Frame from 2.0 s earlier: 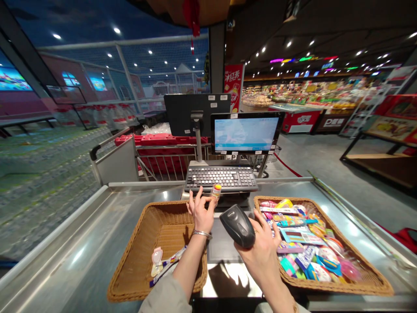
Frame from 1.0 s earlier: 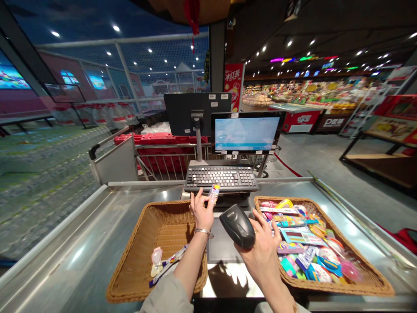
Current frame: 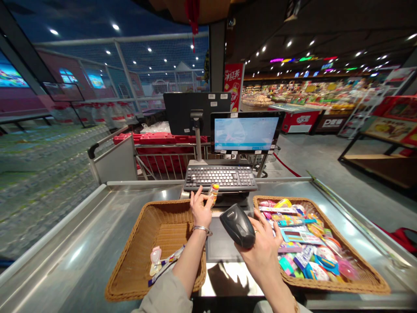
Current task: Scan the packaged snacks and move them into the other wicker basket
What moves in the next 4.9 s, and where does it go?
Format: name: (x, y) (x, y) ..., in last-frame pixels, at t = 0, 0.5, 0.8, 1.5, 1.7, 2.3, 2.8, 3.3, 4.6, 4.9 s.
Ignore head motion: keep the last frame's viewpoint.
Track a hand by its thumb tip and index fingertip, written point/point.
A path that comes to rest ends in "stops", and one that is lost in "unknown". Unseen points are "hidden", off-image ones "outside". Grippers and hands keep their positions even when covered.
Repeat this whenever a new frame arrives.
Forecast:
black handheld barcode scanner: (238, 226) (239, 225) (239, 225) (240, 228) (240, 228) (241, 230) (244, 228) (268, 224) (370, 262) (361, 258)
yellow-capped striped candy tube: (213, 193) (213, 193) (212, 193) (209, 188) (210, 187) (211, 188) (213, 187) (227, 189) (290, 210) (293, 214)
left hand: (211, 196)/(212, 202) (210, 196)/(211, 202) (210, 196)/(210, 202) (206, 190)/(206, 195) (207, 190)/(208, 196) (207, 190)/(208, 195) (209, 189)/(209, 195) (223, 190)/(223, 195) (292, 217)/(297, 214) (292, 221)/(298, 204)
right hand: (241, 236)/(240, 227) (240, 233)/(239, 226) (239, 232)/(239, 228) (242, 237)/(241, 225) (241, 237)/(242, 225) (242, 237)/(243, 227) (244, 235)/(245, 222) (264, 232)/(270, 216) (354, 263)/(378, 253) (346, 259)/(366, 249)

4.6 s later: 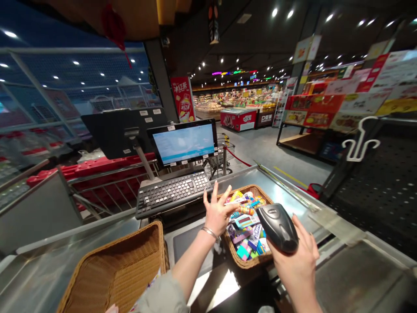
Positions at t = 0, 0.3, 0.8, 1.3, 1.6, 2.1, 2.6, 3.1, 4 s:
black handheld barcode scanner: (278, 227) (274, 226) (222, 224) (192, 241) (186, 245) (182, 247) (186, 245) stops
yellow-capped striped candy tube: (238, 203) (241, 205) (247, 212) (254, 218) stops
white and pink lollipop packet: outside outside outside outside outside outside hidden hidden (117, 289)
left hand: (235, 210)/(239, 206) (237, 213)/(238, 196) (190, 230)/(188, 210) (145, 268)/(144, 246) (131, 286)/(132, 263) (111, 312)/(118, 283) outside (117, 312)/(123, 308) (123, 292)/(120, 279)
right hand: (269, 234)/(282, 218) (266, 232)/(277, 218) (219, 234)/(225, 219) (193, 252)/(195, 236) (187, 257)/(189, 242) (182, 260)/(186, 246) (185, 257)/(188, 244) stops

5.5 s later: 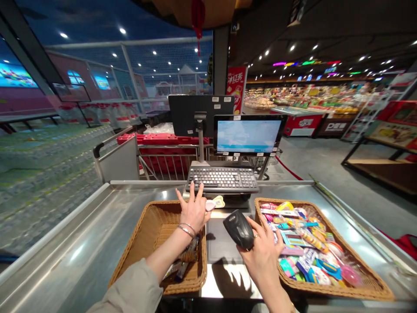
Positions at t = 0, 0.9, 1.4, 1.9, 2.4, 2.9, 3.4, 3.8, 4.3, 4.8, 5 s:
black handheld barcode scanner: (239, 229) (241, 228) (248, 229) (266, 232) (319, 244) (360, 261) (295, 233) (254, 233) (234, 239) stops
white and pink lollipop packet: (215, 203) (217, 202) (222, 202) (237, 205) (261, 218) (300, 245) stops
left hand: (211, 209)/(206, 204) (212, 208)/(208, 203) (218, 207)/(213, 202) (233, 209)/(229, 202) (259, 223)/(254, 214) (295, 242)/(293, 214) (246, 243)/(246, 215) (194, 237)/(197, 220) (176, 258)/(181, 239) (183, 267)/(184, 250) (189, 265)/(189, 249)
right hand: (245, 241)/(243, 230) (246, 240)/(243, 229) (253, 240)/(251, 227) (269, 240)/(270, 232) (314, 250)/(327, 242) (350, 265)/(366, 260) (289, 239)/(301, 230) (253, 241)/(256, 229) (232, 246)/(237, 235) stops

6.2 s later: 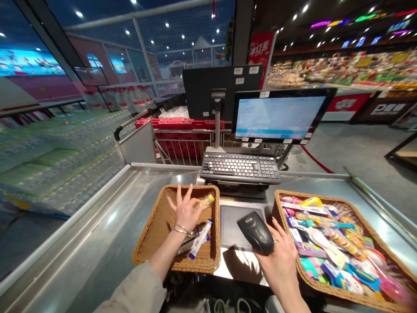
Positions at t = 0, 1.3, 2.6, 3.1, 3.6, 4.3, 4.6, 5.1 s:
black handheld barcode scanner: (256, 232) (274, 229) (277, 233) (296, 238) (341, 252) outside outside outside
yellow-capped striped candy tube: (206, 203) (241, 188) (242, 186) (253, 190) (276, 197) (313, 222) (336, 234) (345, 243)
left hand: (206, 205)/(202, 206) (244, 189)/(239, 192) (244, 187)/(242, 188) (256, 191)/(255, 192) (278, 198)/(277, 199) (319, 219)/(322, 220) (337, 226)/(343, 231) (343, 225)/(381, 224)
right hand: (257, 241)/(259, 228) (276, 238)/(279, 228) (278, 240)/(282, 225) (298, 246)/(305, 231) (333, 257)/(357, 245) outside outside outside

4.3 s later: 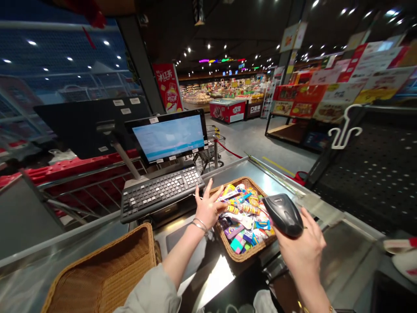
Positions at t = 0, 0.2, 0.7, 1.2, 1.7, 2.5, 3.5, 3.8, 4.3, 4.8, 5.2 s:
black handheld barcode scanner: (283, 215) (292, 213) (293, 210) (252, 205) (209, 218) (176, 253) (181, 252) (184, 249) (185, 249) stops
yellow-capped striped candy tube: (231, 209) (246, 208) (251, 211) stops
white and blue candy stick pack: hidden hidden hidden hidden hidden outside outside (125, 309) (136, 288) (139, 290) (140, 280)
left hand: (226, 208)/(228, 207) (237, 206)/(241, 207) (242, 201)/(254, 190) (205, 215)/(205, 198) (153, 254)/(153, 240) outside/(124, 294) (144, 300)/(143, 292) (137, 281)/(136, 277) (122, 283)/(117, 281) (132, 298)/(136, 284) (131, 286)/(129, 288)
right hand: (274, 220)/(288, 210) (283, 217)/(299, 209) (282, 213)/(297, 206) (246, 212)/(256, 199) (204, 230)/(210, 212) (175, 266)/(179, 249) (179, 263)/(182, 246) (185, 260)/(186, 244) (185, 259)/(187, 245) (188, 260)/(191, 244) (188, 262)/(189, 246)

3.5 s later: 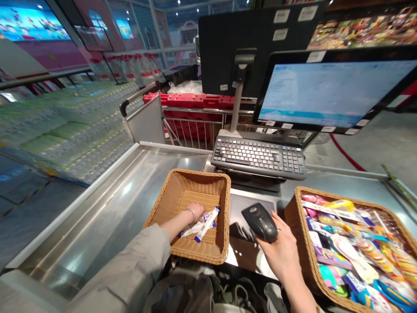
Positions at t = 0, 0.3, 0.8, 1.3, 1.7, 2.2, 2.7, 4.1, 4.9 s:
black handheld barcode scanner: (260, 222) (264, 223) (266, 223) (271, 228) (271, 228) (272, 230) (293, 233) (332, 258) (325, 251)
white and blue candy stick pack: (197, 221) (195, 214) (202, 207) (204, 210) (207, 206) (206, 192) (249, 189) (300, 196) (299, 193)
left hand: (205, 219)/(205, 213) (204, 204)/(203, 200) (195, 197)/(192, 193) (198, 210)/(202, 205) (200, 204)/(198, 204) (199, 195)/(198, 192) (231, 189)/(233, 184) (275, 193)/(278, 188) (273, 189)/(275, 185)
right hand: (257, 231)/(262, 218) (263, 233)/(267, 220) (264, 233)/(268, 221) (268, 236)/(273, 224) (270, 239)/(273, 226) (273, 243)/(274, 226) (293, 247)/(298, 229) (334, 267)/(343, 254) (327, 264)/(336, 247)

